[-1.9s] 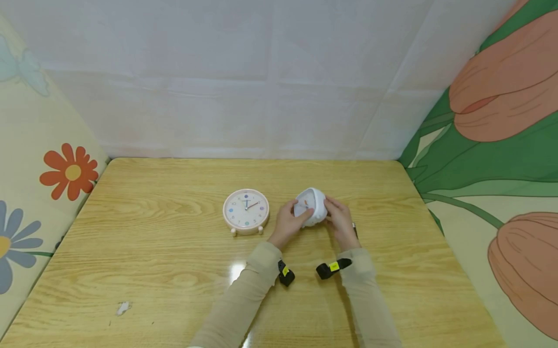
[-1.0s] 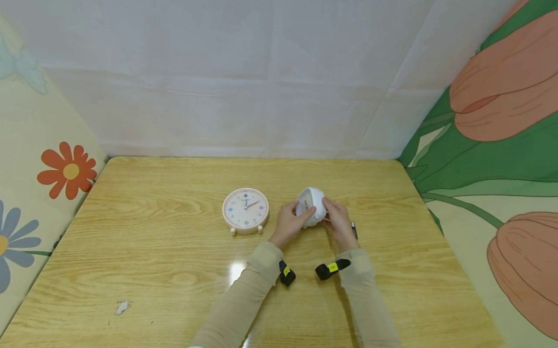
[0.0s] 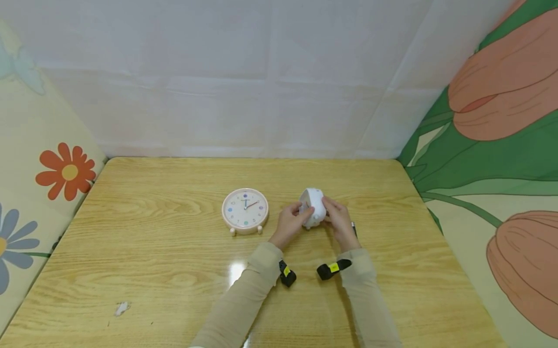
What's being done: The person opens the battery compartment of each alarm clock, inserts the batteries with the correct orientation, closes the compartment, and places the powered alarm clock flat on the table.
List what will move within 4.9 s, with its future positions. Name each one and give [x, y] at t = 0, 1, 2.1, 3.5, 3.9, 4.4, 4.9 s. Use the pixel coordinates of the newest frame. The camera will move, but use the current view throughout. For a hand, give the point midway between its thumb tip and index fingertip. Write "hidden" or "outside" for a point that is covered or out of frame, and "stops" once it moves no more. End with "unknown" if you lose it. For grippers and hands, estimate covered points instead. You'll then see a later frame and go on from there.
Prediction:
left hand: [312, 206] [310, 204] [307, 205] [297, 202] stops
right hand: [326, 198] [323, 198] [320, 197] [316, 204] [316, 206] stops

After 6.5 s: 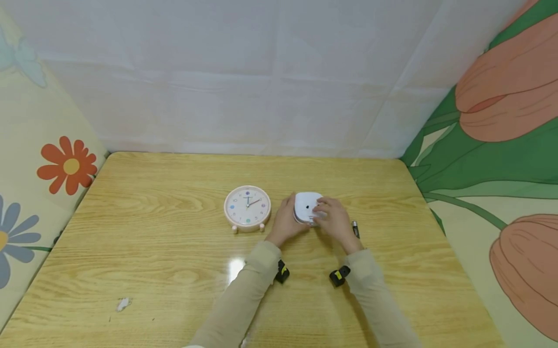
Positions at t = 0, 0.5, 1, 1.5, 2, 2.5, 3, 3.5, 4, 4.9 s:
white battery cover: [307, 215] [306, 214] [306, 215] [306, 214] [306, 213] [307, 212] [307, 212] [310, 213] [313, 213] [331, 207]
right hand: [316, 216] [314, 218] [315, 220] [313, 219] [314, 219] [314, 218] [316, 216] [318, 215] [322, 213] [339, 209]

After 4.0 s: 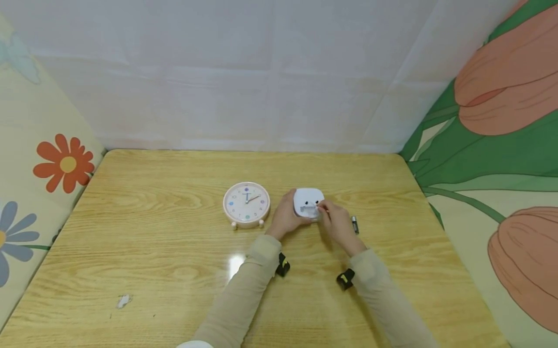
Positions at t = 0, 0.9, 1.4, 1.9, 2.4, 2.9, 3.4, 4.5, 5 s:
white battery cover: [312, 209] [330, 202] [340, 201] [346, 199] [341, 201] stops
right hand: [322, 208] [338, 204] [347, 201] [353, 200] [349, 203] [348, 208] [350, 209] [356, 223] [355, 223]

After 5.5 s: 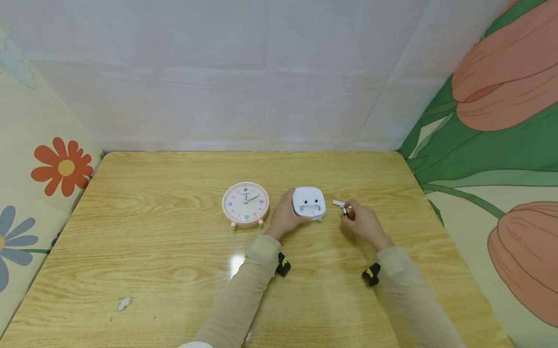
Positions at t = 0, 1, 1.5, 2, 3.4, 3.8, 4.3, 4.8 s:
black AA battery: [346, 212] [338, 212] [333, 210] [329, 206] [319, 207] [318, 207] [316, 208] [313, 208]
right hand: [348, 214] [341, 209] [338, 205] [335, 203] [326, 204] [327, 205] [326, 205] [323, 206]

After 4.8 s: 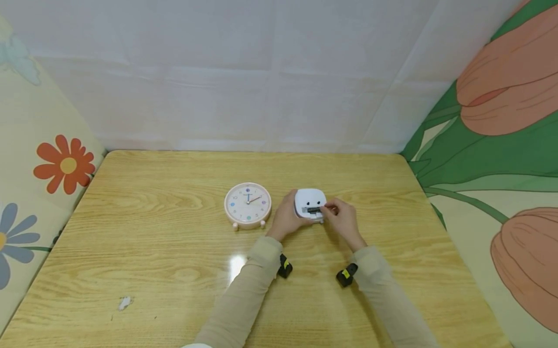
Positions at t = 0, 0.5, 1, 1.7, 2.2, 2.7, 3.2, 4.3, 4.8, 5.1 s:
right hand: [326, 208] [324, 210] [324, 210] [322, 211] [321, 215] [322, 214] [329, 212] [359, 204] [359, 202] [356, 205]

